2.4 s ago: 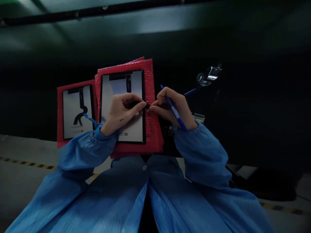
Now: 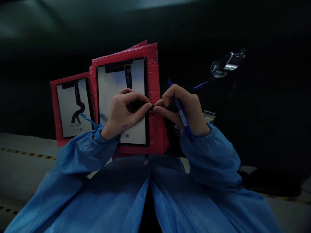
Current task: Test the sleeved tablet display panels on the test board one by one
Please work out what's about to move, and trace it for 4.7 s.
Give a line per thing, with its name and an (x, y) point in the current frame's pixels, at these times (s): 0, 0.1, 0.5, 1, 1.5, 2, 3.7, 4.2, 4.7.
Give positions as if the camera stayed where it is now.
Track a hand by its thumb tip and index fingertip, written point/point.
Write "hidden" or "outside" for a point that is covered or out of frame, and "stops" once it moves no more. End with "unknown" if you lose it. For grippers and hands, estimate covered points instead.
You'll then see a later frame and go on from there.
tablet display panel with black flex cable: (122, 102) (122, 102) (122, 102) (122, 102) (122, 102) (118, 104) (146, 107) (144, 93) (137, 106)
blue pen: (180, 111) (180, 111) (174, 111) (176, 110) (171, 139) (146, 136) (202, 104) (227, 129) (238, 140)
left hand: (151, 103)/(149, 105) (151, 104)/(149, 106) (152, 106)/(149, 108) (153, 103)/(150, 105) (97, 128)/(96, 119) (73, 115)/(81, 113) (75, 130)/(109, 119) (119, 106)/(130, 107) (105, 112)/(122, 109)
right hand: (151, 112)/(162, 106) (150, 112)/(162, 106) (149, 113)/(161, 108) (153, 104)/(162, 103) (153, 136)/(149, 133) (142, 139)/(126, 135) (146, 107)/(145, 80) unknown

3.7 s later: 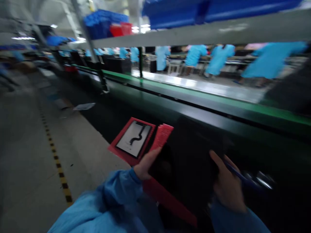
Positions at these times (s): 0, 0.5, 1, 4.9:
tablet display panel with black flex cable: (190, 165) (183, 156) (175, 161) (164, 157)
blue pen: (241, 176) (264, 220) outside (245, 227)
left hand: (163, 147)/(176, 154) (168, 151)/(176, 157) (161, 149)/(169, 155) (160, 159)/(164, 146)

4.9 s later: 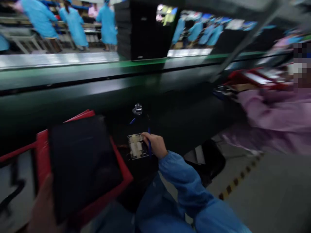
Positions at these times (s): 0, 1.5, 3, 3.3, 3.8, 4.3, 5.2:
tablet display panel with black flex cable: (83, 165) (80, 162) (82, 160) (81, 160) (79, 161) (68, 151) (76, 161)
blue pen: (149, 142) (127, 126) (126, 128) (115, 144) (112, 148) (111, 118) (111, 174)
orange test ribbon cable: (121, 147) (111, 129) (116, 135) stops
left hand: (74, 176)/(66, 160) (49, 161)/(71, 148) (94, 183)/(79, 148) (95, 193)/(89, 164) (42, 190)/(60, 174) (12, 176)/(34, 153) (38, 165)/(63, 148)
right hand: (144, 138)/(141, 136) (110, 130)/(118, 124) (112, 129)/(116, 125) (108, 142)/(97, 145) (105, 147)/(95, 149) (102, 132)/(90, 132) (80, 176)/(95, 181)

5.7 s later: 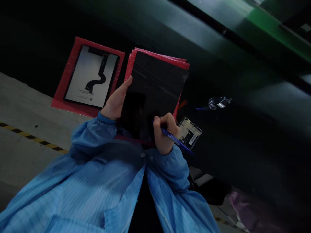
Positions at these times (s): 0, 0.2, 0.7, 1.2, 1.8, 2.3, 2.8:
blue pen: (175, 140) (175, 140) (176, 143) (170, 147) (168, 150) (176, 150) (167, 152)
left hand: (131, 75)/(148, 78) (130, 75)/(147, 78) (130, 74)/(146, 78) (131, 77)/(148, 85) (129, 78)/(146, 78) (129, 78)/(137, 74) (129, 78)/(141, 75)
right hand: (155, 116)/(159, 129) (154, 118)/(159, 130) (155, 118)/(160, 130) (151, 121)/(155, 132) (148, 124)/(153, 135) (157, 123)/(161, 136) (147, 126)/(152, 137)

